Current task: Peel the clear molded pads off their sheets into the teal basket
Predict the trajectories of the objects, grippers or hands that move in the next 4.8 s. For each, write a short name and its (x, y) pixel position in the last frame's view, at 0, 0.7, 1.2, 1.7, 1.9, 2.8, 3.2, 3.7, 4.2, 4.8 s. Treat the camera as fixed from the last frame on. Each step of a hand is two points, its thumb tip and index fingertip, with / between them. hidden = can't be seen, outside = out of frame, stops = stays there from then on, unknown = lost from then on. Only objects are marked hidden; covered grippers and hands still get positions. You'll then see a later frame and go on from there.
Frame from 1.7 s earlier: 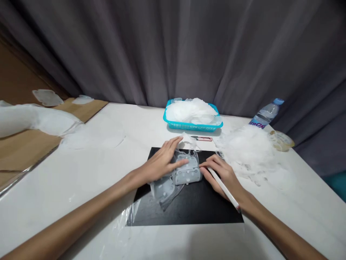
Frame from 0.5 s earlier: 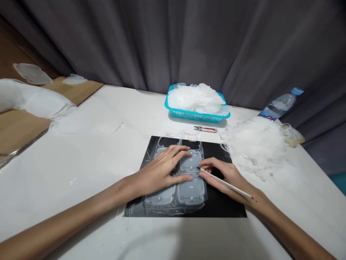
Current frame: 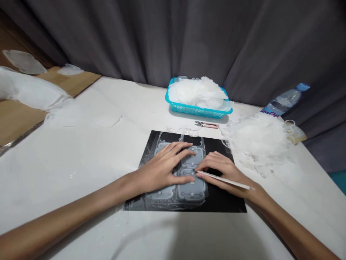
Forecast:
white craft knife: (224, 181) (222, 184) (222, 187) (227, 189) (220, 186) (245, 167) (225, 180) (222, 187) (228, 184) (211, 179)
clear molded pad: (191, 157) (191, 157) (191, 157) (191, 157) (191, 157) (195, 153) (191, 145) (190, 150) (185, 141) (189, 141)
left hand: (193, 180)/(196, 156) (195, 181)/(197, 156) (195, 180)/(197, 156) (194, 181)/(197, 156) (195, 181)/(197, 156) (197, 155)/(195, 154) (200, 149)/(188, 150) (202, 154)/(192, 153) (194, 134)/(188, 138) (194, 131)/(188, 136)
right hand: (200, 175)/(200, 175) (199, 174)/(196, 174) (198, 174)/(196, 173) (202, 173)/(201, 175) (198, 173)/(195, 169) (214, 153)/(207, 141) (203, 160)/(201, 156) (206, 160)/(203, 164) (210, 158)/(207, 162) (191, 160)/(194, 150)

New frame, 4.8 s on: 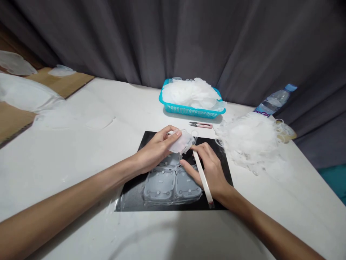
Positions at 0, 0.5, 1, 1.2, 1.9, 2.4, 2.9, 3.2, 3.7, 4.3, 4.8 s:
white craft knife: (203, 178) (210, 173) (210, 173) (210, 175) (202, 181) (207, 180) (210, 181) (205, 185) (217, 166) (208, 184) (205, 202)
clear molded pad sheet: (175, 172) (176, 171) (176, 171) (176, 171) (176, 172) (176, 172) (176, 173) (175, 174) (177, 177) (175, 177) (175, 179)
clear molded pad: (181, 142) (178, 142) (178, 142) (178, 143) (169, 152) (171, 152) (173, 155) (173, 154) (171, 160) (171, 155) (168, 142)
left hand: (185, 131)/(180, 137) (186, 150)/(179, 137) (184, 149)/(180, 138) (186, 154)/(179, 138) (176, 167)/(172, 155) (180, 157)/(178, 152) (185, 159)/(181, 150) (184, 162)/(180, 153) (182, 165)/(180, 160) (179, 147)/(181, 148) (172, 132)/(175, 133)
right hand: (184, 160)/(186, 151) (191, 152)/(190, 156) (189, 156)/(187, 158) (189, 156)/(188, 160) (196, 156)/(193, 161) (189, 159)/(187, 158) (190, 158)/(188, 162) (191, 158)/(189, 164) (201, 148)/(202, 154) (186, 169)/(184, 162) (181, 181)/(186, 179)

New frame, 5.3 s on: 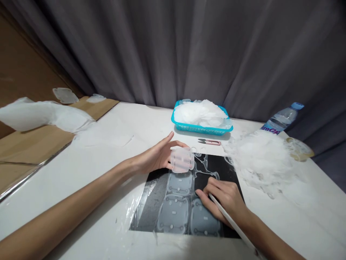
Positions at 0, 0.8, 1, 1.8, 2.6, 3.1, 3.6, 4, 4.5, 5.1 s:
white craft knife: (232, 222) (236, 199) (237, 197) (235, 196) (232, 199) (228, 199) (227, 201) (219, 209) (213, 215) (212, 213)
clear molded pad: (182, 160) (195, 172) (196, 171) (196, 169) (196, 169) (177, 112) hidden hidden hidden hidden
left hand: (176, 132)/(189, 150) (188, 144)/(203, 161) (187, 144)/(202, 160) (196, 167)/(195, 162) (194, 165)/(193, 164) (176, 108)/(172, 108) (192, 124)/(195, 121) (176, 209)/(187, 179) (178, 214)/(189, 177) (179, 213)/(189, 177)
right hand: (199, 192)/(207, 200) (207, 177)/(208, 183) (210, 173)/(209, 179) (207, 176)/(207, 180) (209, 175)/(207, 177) (207, 174)/(202, 172) (206, 177)/(199, 176) (194, 196)/(193, 192) (188, 207)/(184, 206) (187, 204)/(185, 202)

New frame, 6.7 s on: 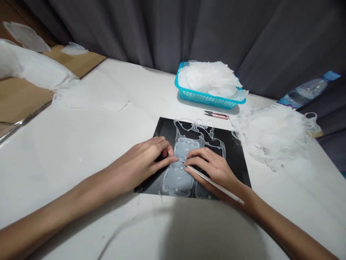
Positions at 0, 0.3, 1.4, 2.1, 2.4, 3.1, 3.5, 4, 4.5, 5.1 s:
white craft knife: (215, 185) (215, 183) (215, 191) (214, 190) (213, 190) (212, 191) (211, 192) (219, 187) (216, 190) (214, 189)
left hand: (177, 157)/(170, 158) (176, 157)/(169, 160) (177, 157)/(170, 159) (176, 159)/(170, 160) (177, 157)/(169, 159) (188, 156)/(177, 166) (182, 162)/(177, 165) (190, 155)/(184, 165) (189, 155)/(184, 164) (183, 160)/(179, 164)
right hand: (188, 167)/(186, 166) (187, 166)/(187, 167) (190, 167)/(191, 170) (188, 167)/(190, 169) (189, 169)/(187, 161) (193, 165)/(187, 155) (193, 164)/(188, 156) (195, 163)/(189, 154) stops

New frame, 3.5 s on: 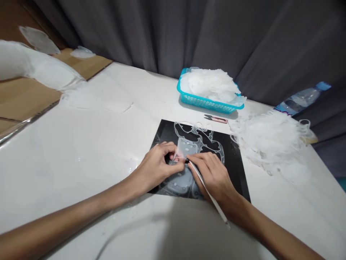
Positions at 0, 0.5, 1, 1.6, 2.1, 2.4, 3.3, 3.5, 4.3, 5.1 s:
white craft knife: (209, 193) (217, 187) (214, 190) (212, 189) (219, 186) (218, 193) (218, 189) (220, 187) (230, 188) (220, 181)
left hand: (181, 163)/(177, 166) (190, 156)/(184, 166) (189, 156)/(184, 164) (183, 161)/(179, 165) (188, 162)/(182, 165) (189, 155)/(182, 164) (189, 157)/(177, 166) (190, 160)/(177, 168) (191, 159)/(186, 160) (193, 158)/(188, 144)
right hand: (192, 165)/(188, 157) (195, 164)/(189, 155) (194, 164)/(189, 156) (194, 163)/(190, 156) (199, 160)/(196, 151) (196, 164)/(194, 156) (198, 162)/(198, 157) (200, 159)/(199, 156) (209, 160)/(201, 157) (199, 160)/(197, 159)

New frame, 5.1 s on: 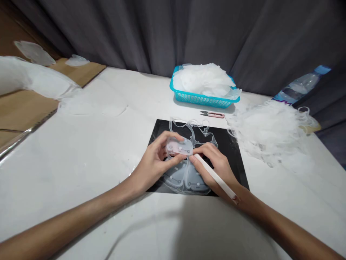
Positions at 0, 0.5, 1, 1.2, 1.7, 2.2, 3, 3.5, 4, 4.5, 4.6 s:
white craft knife: (216, 177) (218, 172) (220, 185) (219, 185) (211, 184) (230, 182) (206, 187) (205, 172) (204, 182) (199, 195) (192, 201)
clear molded pad: (180, 147) (182, 146) (190, 150) (190, 147) (187, 150) (179, 149) (182, 156) (169, 144) (170, 149) (178, 151) (178, 151)
left hand: (187, 155)/(182, 142) (186, 155)/(184, 156) (181, 159)/(185, 153) (180, 163)/(189, 158) (183, 160)/(184, 162) (175, 152)/(175, 146) (185, 160)/(184, 163) (167, 137)/(160, 145) (173, 146)/(179, 138) (183, 144)/(176, 142) (184, 145)/(175, 143)
right hand: (194, 157)/(192, 157) (190, 158)/(192, 159) (195, 158)/(195, 161) (194, 159)/(197, 163) (198, 161)/(198, 162) (199, 153)/(196, 160) (193, 156)/(195, 161) (204, 153)/(206, 160) (197, 159)/(197, 147) (185, 169)/(194, 170) (177, 176)/(186, 168)

